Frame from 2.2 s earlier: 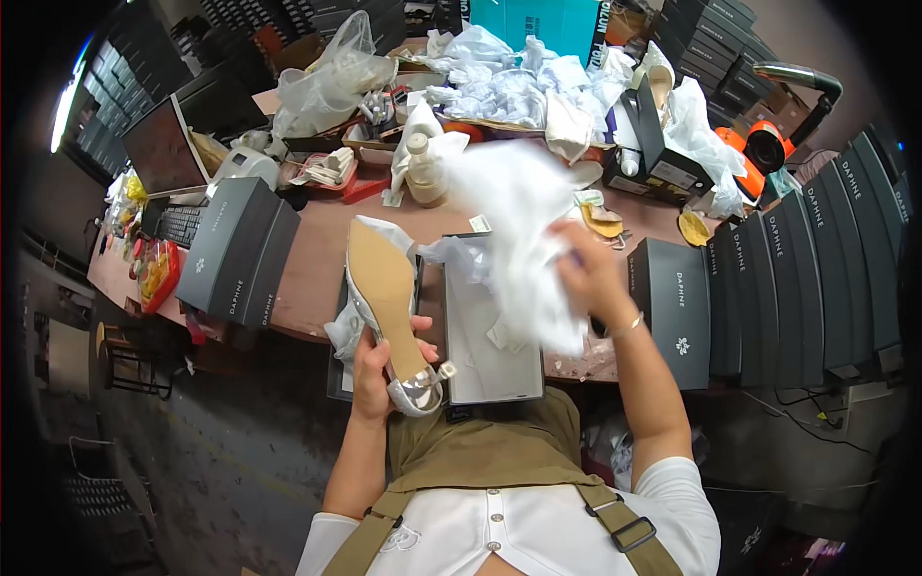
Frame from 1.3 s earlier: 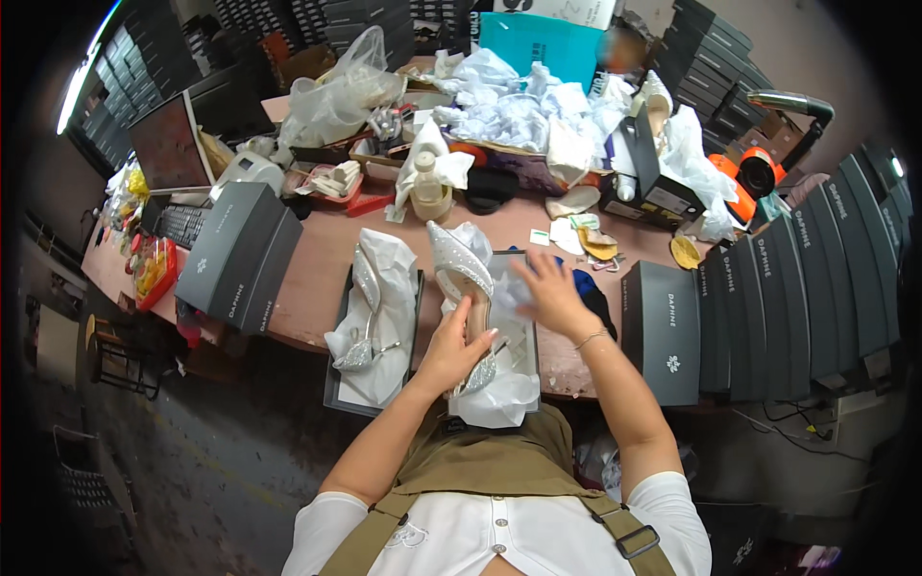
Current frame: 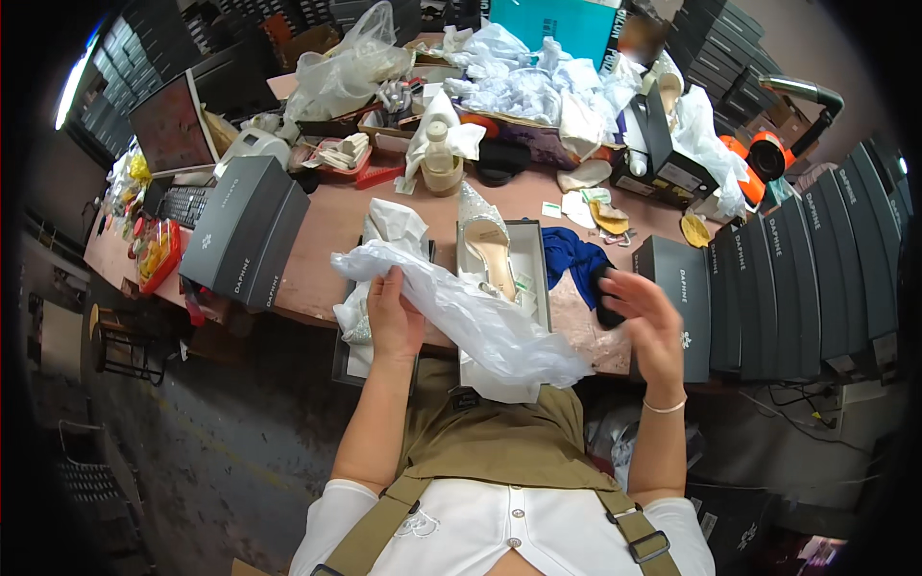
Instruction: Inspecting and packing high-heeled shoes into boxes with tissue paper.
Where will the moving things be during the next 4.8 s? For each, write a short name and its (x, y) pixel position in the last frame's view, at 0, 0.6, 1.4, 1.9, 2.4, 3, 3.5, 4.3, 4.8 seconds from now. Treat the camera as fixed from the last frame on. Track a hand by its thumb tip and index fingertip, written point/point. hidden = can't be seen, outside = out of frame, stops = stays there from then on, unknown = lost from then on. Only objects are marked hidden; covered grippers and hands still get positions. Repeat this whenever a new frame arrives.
translucent wrapping sheet: (461, 314) (481, 336) (374, 308) (387, 307) (426, 343) (476, 337) (505, 333) (474, 326) (461, 321)
left hand: (393, 270)/(397, 257) (424, 307)/(427, 295) (389, 303)/(389, 292) (406, 290)/(395, 275) (432, 332)/(436, 326) (377, 340)/(375, 339) (358, 329)/(358, 326) (344, 281)/(352, 285) (341, 277)/(350, 282)
right hand: (619, 322)/(615, 281) (566, 306)/(555, 299) (510, 365)/(511, 359) (474, 338)/(478, 321) (506, 333)/(498, 291) (587, 314)/(584, 304) (609, 294)/(604, 303) (500, 324)/(501, 299) (583, 307)/(587, 271)

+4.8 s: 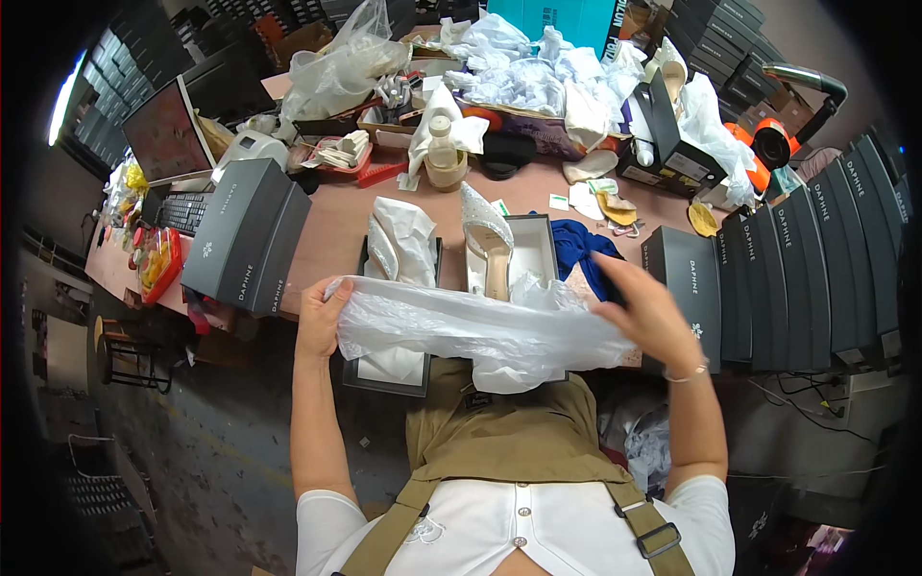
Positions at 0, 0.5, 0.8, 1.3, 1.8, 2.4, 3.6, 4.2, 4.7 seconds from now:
silver rhinestone high-heeled shoe: (383, 253) (384, 270) (404, 272) (380, 279) (478, 473) (496, 460) (461, 423) (484, 413) (482, 413)
translucent wrapping sheet: (478, 325) (522, 276) (524, 265) (511, 261) (439, 366) (459, 361) (468, 323) (536, 328) (544, 345)
left hand: (349, 280)/(358, 284) (390, 319)/(376, 317) (389, 273)/(397, 277) (391, 305)/(382, 283) (457, 396)/(500, 377) (486, 395)/(490, 368) (459, 383)/(478, 361) (474, 369)/(473, 329) (484, 362)/(476, 327)
right hand: (599, 304)/(603, 268) (559, 283)/(562, 279) (566, 276)/(563, 265) (560, 275)/(550, 255) (509, 390)/(499, 368) (540, 384)/(529, 366) (558, 347)/(542, 313) (520, 388)/(515, 380) (508, 409)/(500, 393)

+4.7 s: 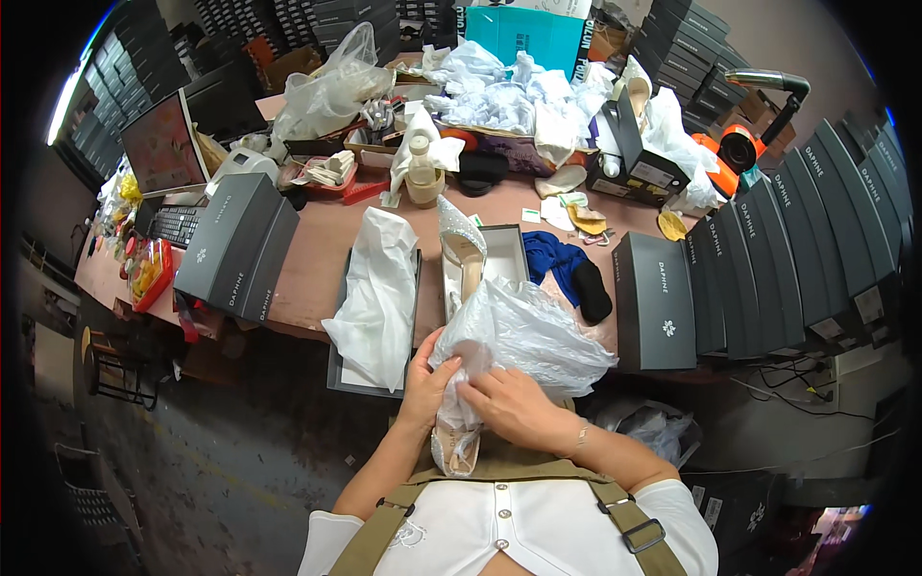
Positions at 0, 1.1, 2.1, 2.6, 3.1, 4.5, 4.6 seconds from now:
silver rhinestone high-heeled shoe: (460, 403) (454, 378) (459, 390) (461, 392) (469, 387) (473, 375) (473, 379)
translucent wrapping sheet: (516, 340) (442, 335) (430, 333) (435, 341) (443, 330) (456, 317) (457, 324)
left hand: (460, 358)/(452, 327) (432, 352)/(428, 326) (434, 355)/(419, 324) (442, 364)/(422, 324) (452, 366)/(425, 318) (448, 344)/(433, 312) (454, 350)/(441, 322)
right hand: (484, 401)/(476, 385) (443, 406)/(436, 385) (451, 371)/(441, 360) (466, 396)/(454, 379) (465, 353)/(454, 308) (481, 336)/(473, 303) (482, 338)/(476, 304)

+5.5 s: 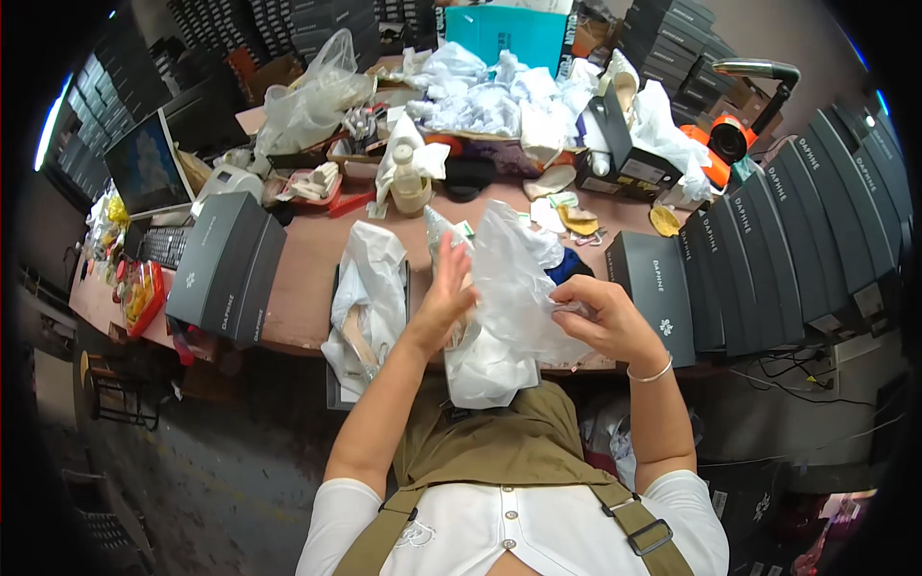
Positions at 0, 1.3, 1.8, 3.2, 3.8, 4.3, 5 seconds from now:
translucent wrapping sheet: (519, 285) (476, 377) (468, 370) (471, 362) (452, 362) (442, 362) (470, 299)
left hand: (488, 304)/(452, 245) (393, 383)/(397, 379) (364, 382)/(368, 368) (360, 349)/(366, 339) (336, 347)/(349, 319) (341, 329)/(346, 293) (314, 325)/(316, 319)
right hand: (558, 322)/(554, 302) (560, 342)/(560, 324) (579, 324)/(572, 319) (615, 352)/(610, 342) (585, 365)/(587, 358) (485, 361)/(483, 352) (501, 318)/(502, 319)

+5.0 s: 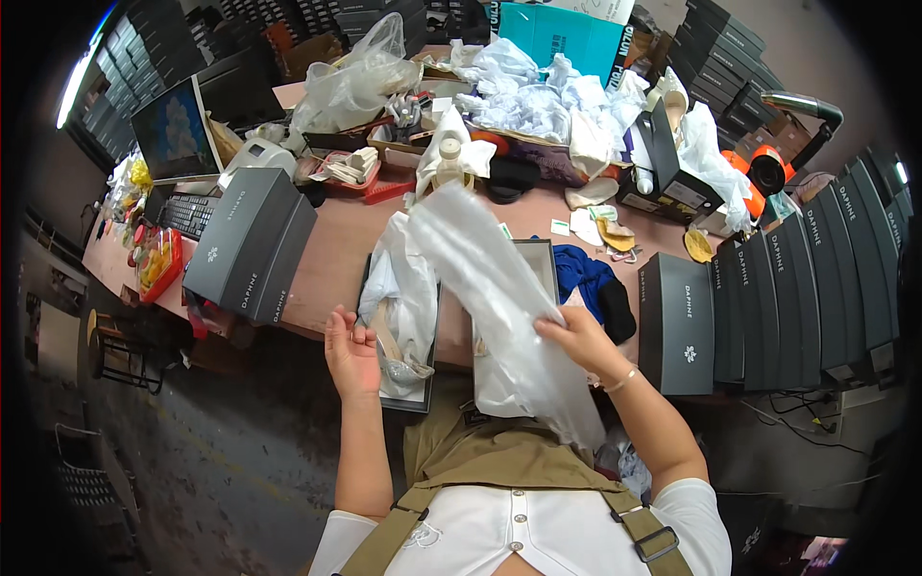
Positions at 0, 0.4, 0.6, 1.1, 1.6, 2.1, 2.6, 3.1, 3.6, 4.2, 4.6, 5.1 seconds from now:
silver rhinestone high-heeled shoe: (510, 287) (510, 287) (483, 277) (411, 376) (493, 528) (515, 485) (519, 451) (550, 464) (503, 460) (497, 465) (496, 459) (475, 464)
translucent wrapping sheet: (504, 305) (518, 312) (506, 325) (540, 241) (462, 371) (499, 377) (493, 364) (500, 405) (516, 414) (539, 388) (550, 386) (526, 367)
left hand: (341, 318)/(344, 311) (406, 322)/(411, 305) (480, 300)/(497, 281) (411, 321)/(439, 322) (499, 420)/(532, 404) (492, 430)/(502, 393) (482, 418)/(499, 389) (501, 409)/(505, 377) (483, 407)/(489, 375) (496, 397)/(499, 361) (498, 393)/(504, 358) (463, 375)/(463, 326)
right hand: (535, 328)/(534, 328) (516, 300)/(510, 300) (517, 335)/(507, 330) (595, 314)/(587, 288) (548, 435)/(517, 403) (562, 424)/(542, 387) (566, 386)/(543, 355) (531, 391)/(493, 355) (558, 375)/(550, 354) (545, 427)/(537, 425) (521, 431)/(521, 425) (552, 340)/(554, 333)

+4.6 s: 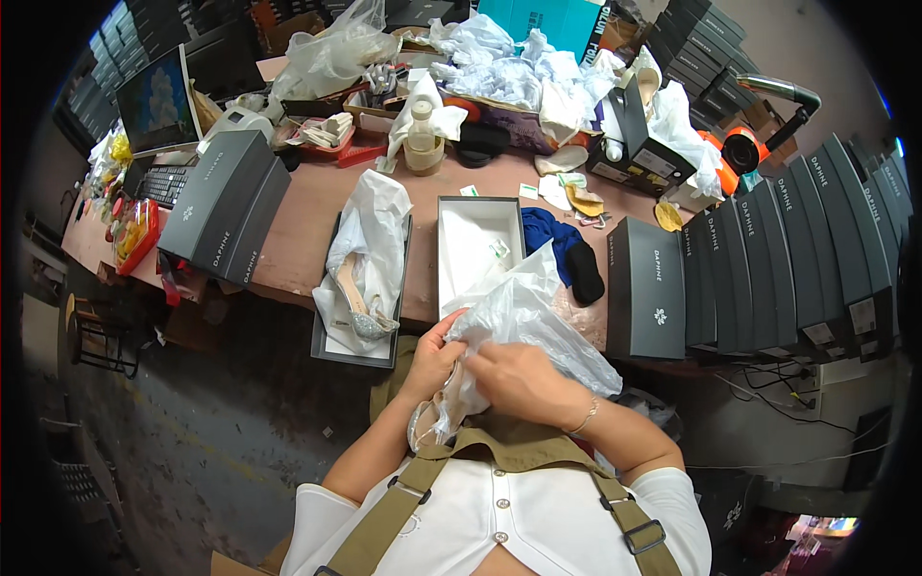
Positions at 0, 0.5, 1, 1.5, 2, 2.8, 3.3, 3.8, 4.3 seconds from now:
silver rhinestone high-heeled shoe: (454, 386) (426, 363) (457, 371) (453, 365) (439, 362) (458, 355) (469, 353) (469, 316) (461, 285)
translucent wrapping sheet: (516, 338) (492, 317) (459, 339) (441, 323) (428, 318) (436, 298) (453, 296) (459, 252) (461, 242)
left hand: (464, 346)/(470, 312) (428, 325)/(428, 275) (438, 329)/(422, 292) (435, 336)/(416, 281) (421, 335)/(409, 286) (437, 329)/(412, 289) (454, 321)/(434, 272) (430, 303)/(404, 267) (352, 312)/(365, 301)
right hand: (486, 383)/(486, 375) (517, 289)/(520, 284) (431, 310)/(438, 307) (472, 387)/(457, 345) (450, 370)/(438, 341) (471, 333)/(461, 288) (482, 334)/(477, 288) (494, 290)/(483, 244) (479, 309)/(464, 294)

